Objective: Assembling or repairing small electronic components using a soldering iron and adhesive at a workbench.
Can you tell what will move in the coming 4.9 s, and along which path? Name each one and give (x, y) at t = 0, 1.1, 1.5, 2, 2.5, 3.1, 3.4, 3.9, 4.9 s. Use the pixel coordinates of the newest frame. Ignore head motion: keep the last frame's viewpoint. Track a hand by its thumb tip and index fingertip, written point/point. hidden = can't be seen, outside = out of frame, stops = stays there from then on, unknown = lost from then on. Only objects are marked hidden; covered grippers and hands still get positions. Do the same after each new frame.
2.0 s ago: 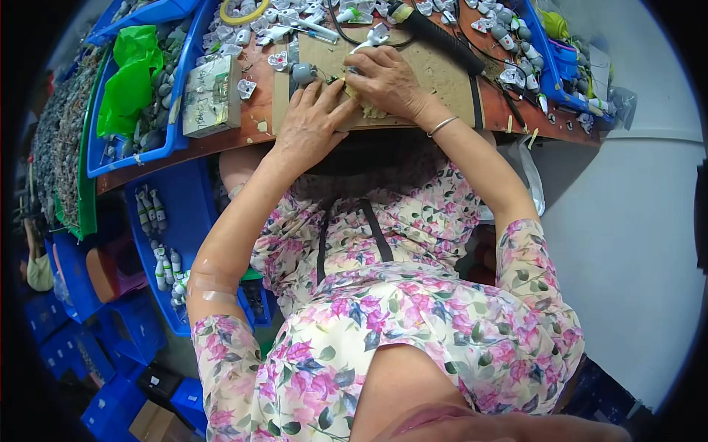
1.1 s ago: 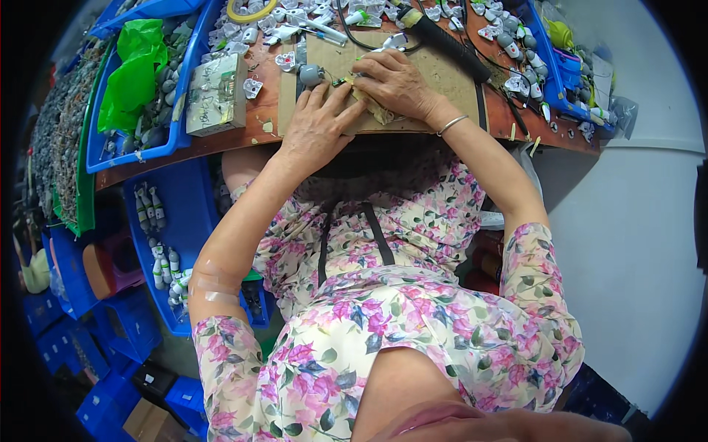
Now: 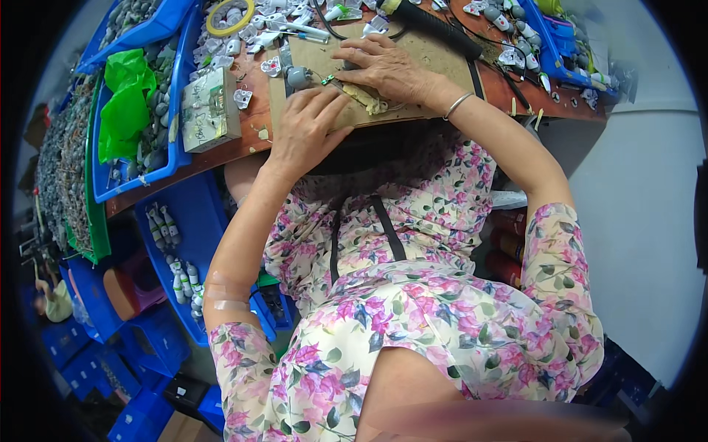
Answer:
white rocket-shaped toy body with green band: (373, 32) (393, 47) (393, 47) (399, 45) (397, 44) (396, 46) (399, 45) (399, 45) (381, 52)
tiny green circuit board: (327, 80) hidden hidden (336, 78) (336, 74) (337, 75) (338, 74) (341, 75) hidden
left hand: (343, 128)/(349, 95) (326, 83)/(319, 75) (328, 80)/(326, 75) (330, 81)/(328, 77) stops
right hand: (358, 79)/(340, 73) (338, 83)/(335, 72) (337, 85)/(339, 75) (354, 77)/(342, 70) (348, 84)/(344, 74) (349, 83)/(345, 76) (354, 83)/(348, 74) (359, 77)/(347, 68) (364, 96)/(366, 80)

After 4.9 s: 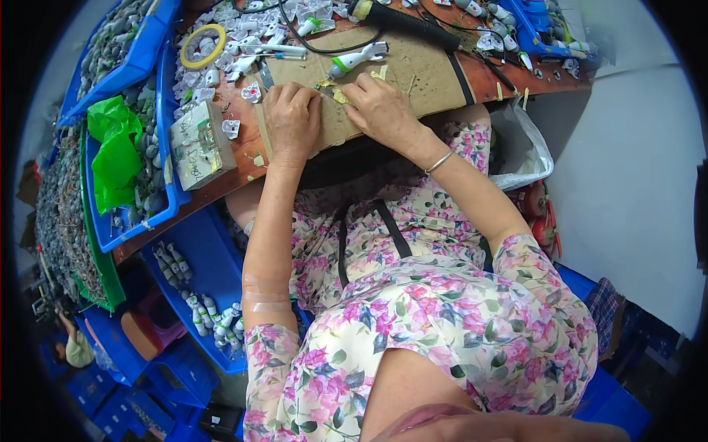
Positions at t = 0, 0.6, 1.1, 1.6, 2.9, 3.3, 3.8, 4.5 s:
white rocket-shaped toy body with green band: (356, 60) (367, 53) (368, 52) (367, 52) (373, 50) (373, 51) (352, 63) (352, 63)
left hand: (317, 96)/(314, 95) (317, 95)/(314, 94) (312, 89)/(305, 86) (312, 85)/(306, 83) (314, 93)/(309, 90) (318, 94)/(314, 92) stops
right hand: (347, 106)/(346, 90) (346, 93)/(328, 84) (344, 94)/(327, 84) (342, 93)/(325, 83) (323, 89)/(320, 81) (327, 89)/(327, 82) (402, 1)/outside outside

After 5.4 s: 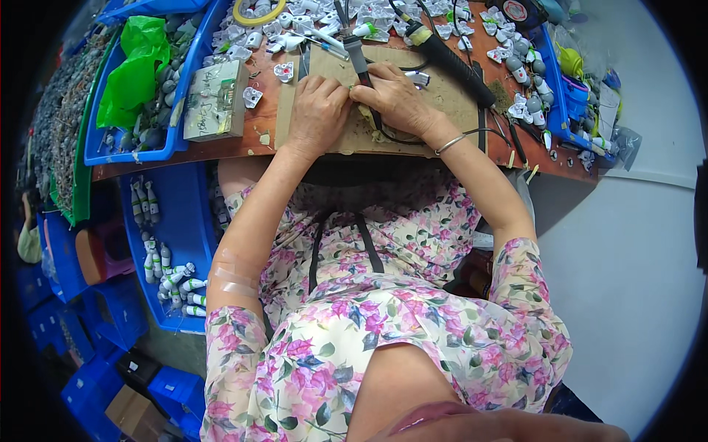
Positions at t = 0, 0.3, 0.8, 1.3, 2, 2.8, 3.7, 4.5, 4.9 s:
grey and black soldering iron: (358, 64) (385, 58) (407, 57) (371, 47) (343, 59) (337, 37) (390, 62) (339, 49) (318, 26)
left hand: (348, 100)/(345, 97) (350, 98)/(347, 95) (351, 98)/(347, 98) (354, 97)/(349, 97) (353, 99)/(350, 98) (354, 100)/(351, 94) (224, 38)/(221, 32) (230, 75)/(227, 70) (276, 84)/(278, 74)
right hand: (370, 95)/(355, 92) (372, 101)/(371, 87) (430, 57)/(408, 50) (400, 44)/(381, 44) (364, 85)/(357, 66) (347, 37)/(343, 33) (398, 73)/(393, 63) (323, 72)/(322, 57) (296, 56)/(304, 41)

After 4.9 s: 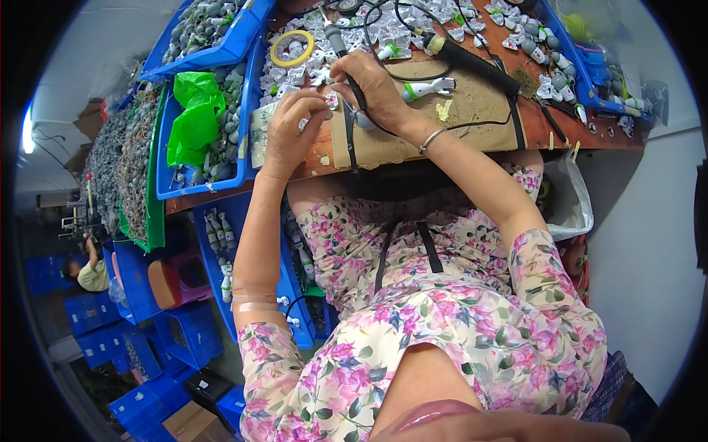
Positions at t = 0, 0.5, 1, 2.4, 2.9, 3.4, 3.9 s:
grey and black soldering iron: (344, 60) (332, 58) (381, 79) (369, 87) (371, 86) (373, 85) (389, 84)
left hand: (324, 115)/(322, 106) (277, 116)/(276, 113) (289, 102)/(282, 94) (298, 99)/(294, 98) (298, 99)/(294, 98) (297, 98)/(294, 98) (289, 90)/(284, 88)
right hand: (334, 88)/(336, 75) (331, 88)/(329, 79) (382, 91)/(376, 77) (379, 84)/(370, 83) unknown

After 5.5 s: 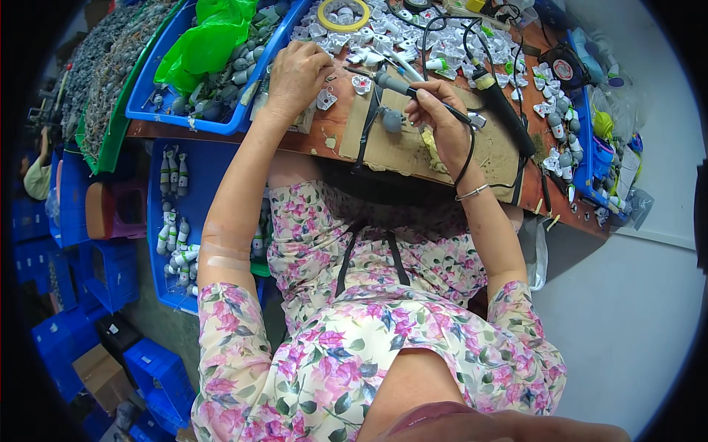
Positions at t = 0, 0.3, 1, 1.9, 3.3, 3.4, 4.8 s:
grey and black soldering iron: (407, 91) (406, 90) (436, 86) (478, 151) (431, 97) stops
right hand: (422, 93)/(410, 87) (421, 92)/(410, 87) (453, 92)/(441, 83) (474, 170)/(479, 155) (422, 123)/(422, 118) (422, 123)/(423, 119) (429, 124)/(423, 119)

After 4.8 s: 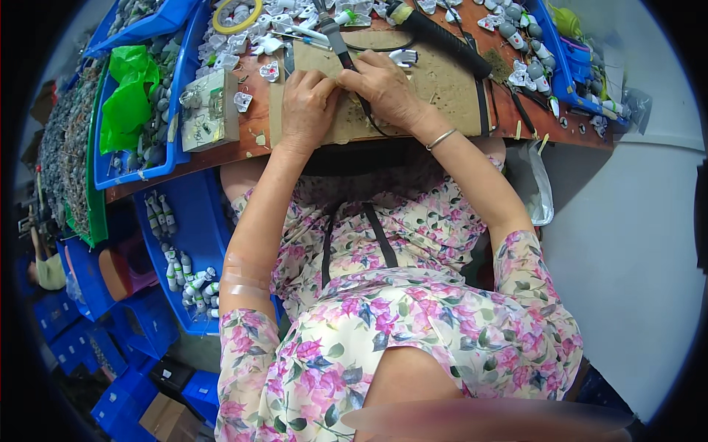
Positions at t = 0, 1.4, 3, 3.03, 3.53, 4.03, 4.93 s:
grey and black soldering iron: (343, 55) (393, 123) stops
right hand: (355, 82)/(345, 79) (412, 149)/(399, 138) (412, 151)/(397, 138) (412, 151)/(398, 139) (415, 152)/(398, 138) (414, 151)/(396, 138) (413, 156)/(395, 144)

